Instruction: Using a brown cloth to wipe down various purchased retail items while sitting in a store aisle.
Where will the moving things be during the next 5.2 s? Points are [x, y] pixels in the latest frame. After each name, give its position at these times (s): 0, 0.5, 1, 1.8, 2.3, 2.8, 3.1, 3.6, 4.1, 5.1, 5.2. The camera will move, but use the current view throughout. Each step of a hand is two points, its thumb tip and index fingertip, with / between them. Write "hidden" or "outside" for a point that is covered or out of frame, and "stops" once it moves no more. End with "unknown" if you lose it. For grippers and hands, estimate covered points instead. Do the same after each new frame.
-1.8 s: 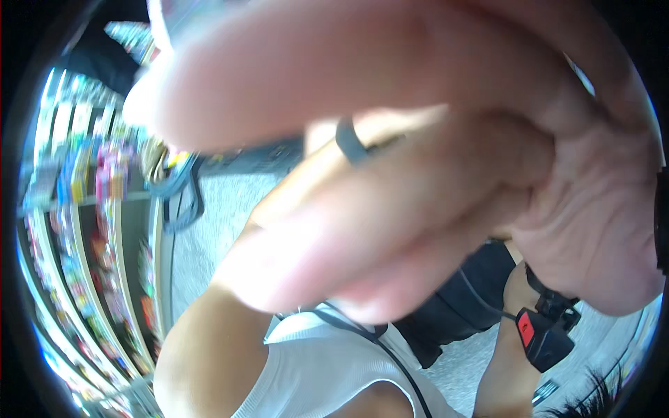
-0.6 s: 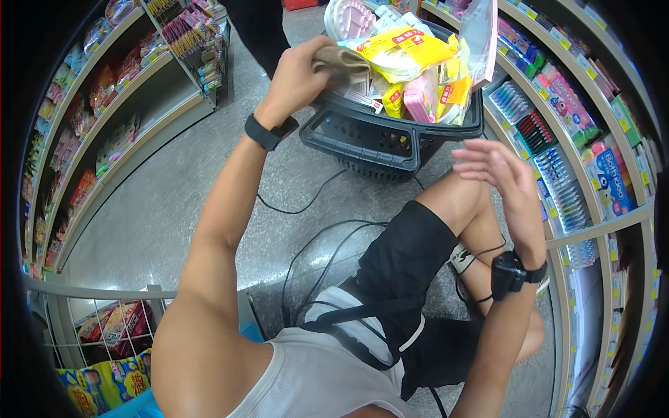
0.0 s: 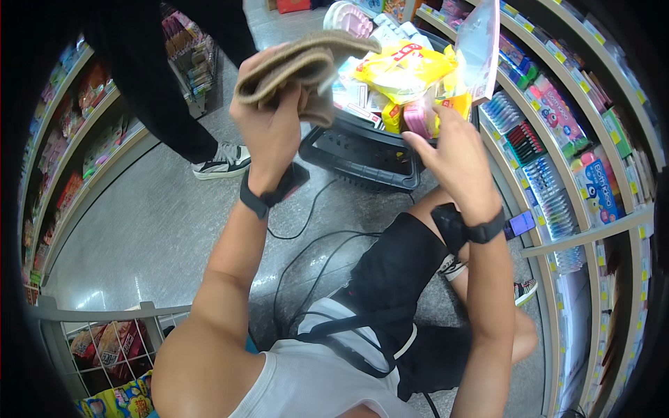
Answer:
brown cloth: [298, 71] [394, 98] [400, 99] [551, 187] [566, 208] [552, 231] [543, 193] [539, 207] [538, 212] [534, 225] [532, 211]
pink Minnie Mouse pencil case: [420, 115] [406, 113] [426, 107] [502, 208] [511, 237] [520, 239] [488, 237] [503, 237] [510, 243] [512, 243] [494, 232]
left hand: [301, 74]/[288, 49] [353, 123]/[337, 96] [335, 125]/[318, 95] [524, 192]/[521, 170] [549, 215]/[561, 201] [526, 249]/[541, 237] [524, 197]/[528, 199] [526, 213]/[531, 208] [526, 221]/[531, 215] [524, 235]/[527, 228] [522, 216]/[525, 211]
right hand: [414, 132]/[436, 115] [405, 113]/[436, 90] [493, 117]/[492, 113] [535, 269]/[537, 235] [544, 257]/[537, 238] [534, 265]/[530, 252] [519, 249]/[530, 235] [514, 252]/[533, 240] [513, 250]/[539, 243] [515, 249]/[541, 244] [504, 247]/[530, 240]

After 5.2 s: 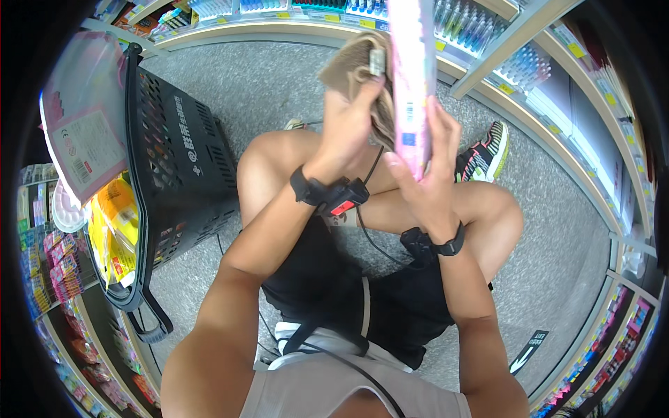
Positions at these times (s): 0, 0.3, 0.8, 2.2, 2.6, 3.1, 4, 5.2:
brown cloth: [364, 75] [369, 83] [376, 84] [373, 84] [419, 135] [414, 126] [446, 160] [369, 86]
pink Minnie Mouse pencil case: [413, 84] [421, 79] [430, 109] [421, 132] [473, 128] [474, 120] [448, 114] [443, 137]
left hand: [382, 76]/[384, 62] [403, 91]/[400, 73] [413, 107]/[409, 82] [402, 97]/[406, 83] [430, 137]/[438, 111] [426, 135]/[434, 110] [432, 169]/[463, 150] [355, 64]/[366, 50]
right hand: [386, 154]/[428, 99] [388, 148]/[432, 95] [430, 126]/[439, 108] [433, 132]/[437, 113] [480, 120]/[474, 112] [518, 128]/[474, 92] [476, 130]/[436, 127] [472, 119]/[437, 111]

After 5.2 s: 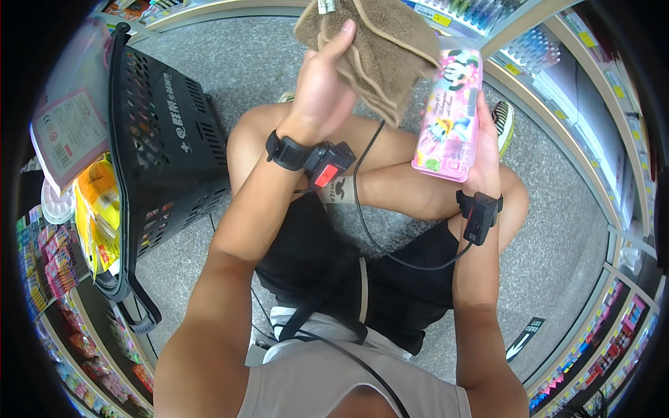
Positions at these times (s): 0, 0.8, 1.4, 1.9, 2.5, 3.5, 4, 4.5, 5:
brown cloth: [371, 50] [399, 67] [442, 131] [425, 91] [364, 47] [445, 145] [400, 73] [399, 76] [444, 142]
pink Minnie Mouse pencil case: [450, 110] [455, 124] [458, 87] [435, 122] [435, 111] [445, 77] [435, 118] [438, 133] [444, 76]
left hand: [356, 26]/[368, 15] [368, 35]/[390, 24] [426, 123]/[439, 93] [421, 90]/[429, 74] [365, 37]/[375, 21] [437, 120]/[448, 98] [394, 59]/[402, 42] [358, 35]/[376, 19] [436, 126]/[450, 100]
right hand: [481, 92]/[443, 83] [490, 92]/[451, 81] [491, 97]/[448, 83] [470, 93]/[434, 86] [465, 90]/[425, 84] [473, 93]/[430, 83] [465, 93]/[429, 84] [469, 96]/[432, 86] [475, 96]/[439, 83]

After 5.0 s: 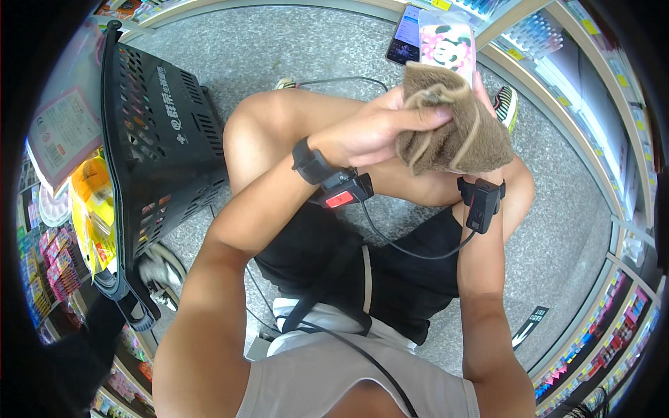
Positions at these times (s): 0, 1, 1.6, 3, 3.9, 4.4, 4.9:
brown cloth: [450, 123] [372, 50] [439, 69] [296, 12] [420, 122] [393, 82] [393, 81]
pink Minnie Mouse pencil case: [447, 57] [437, 103] [438, 122] [377, 126] [508, 108] [480, 105] [481, 104]
left hand: [442, 107]/[454, 81] [331, 7]/outside [446, 111]/[463, 57] outside [414, 67]/[442, 77] [384, 69]/[435, 78] [383, 72]/[436, 85]
right hand: [480, 78]/[442, 65] [471, 75]/[431, 66] [476, 78]/[439, 65] [403, 112]/[368, 116] [510, 107]/[495, 69] [441, 115]/[452, 79] [427, 121]/[446, 85]

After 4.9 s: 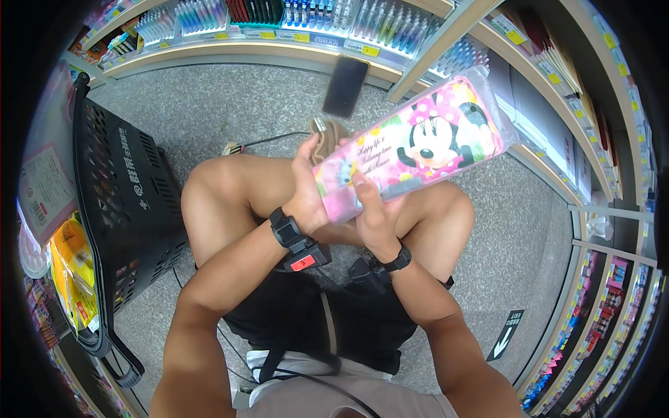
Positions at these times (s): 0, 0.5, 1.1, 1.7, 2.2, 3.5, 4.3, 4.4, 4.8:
brown cloth: [327, 138] [327, 138] [326, 138] [330, 139] [348, 137] [194, 345] [235, 330] [233, 329] [218, 323]
pink Minnie Mouse pencil case: [408, 146] [410, 148] [411, 150] [415, 147] [415, 132] hidden [75, 323] stops
yellow tape packet: [66, 277] [66, 277] [66, 277] [66, 277] [66, 277] [66, 277] [56, 252] [54, 264] hidden
left hand: [317, 130]/[366, 135] [314, 130]/[364, 136] [312, 131]/[365, 138] [319, 134]/[371, 142] [341, 134]/[382, 142] [159, 341]/[163, 307] [197, 317]/[217, 292] [196, 316]/[217, 292] [173, 310]/[185, 272]
right hand: [357, 173]/[373, 136] [352, 178]/[368, 142] [346, 181]/[367, 144] [336, 192]/[351, 160] [360, 171]/[365, 158] unknown

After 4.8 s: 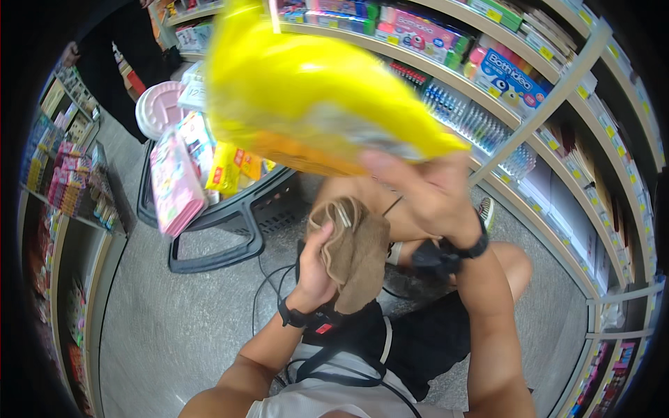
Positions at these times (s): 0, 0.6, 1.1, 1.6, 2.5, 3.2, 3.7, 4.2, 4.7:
brown cloth: [351, 251] [430, 156] hidden hidden [406, 180] [422, 179] [417, 176] stops
yellow tape packet: [324, 99] [445, 162] [408, 178] [408, 170] [434, 189] [454, 188] [446, 193] stops
left hand: [325, 220]/[346, 204] [434, 144]/[450, 146] [407, 169]/[426, 173] [402, 155]/[420, 160] [405, 153]/[423, 158] [434, 170]/[433, 171] [428, 164]/[425, 166] stops
right hand: [369, 152]/[360, 117] [445, 189]/[455, 157] [424, 204]/[422, 178] [423, 201]/[421, 177] [451, 193]/[451, 189] [472, 186]/[465, 185] [466, 188]/[459, 187] stops

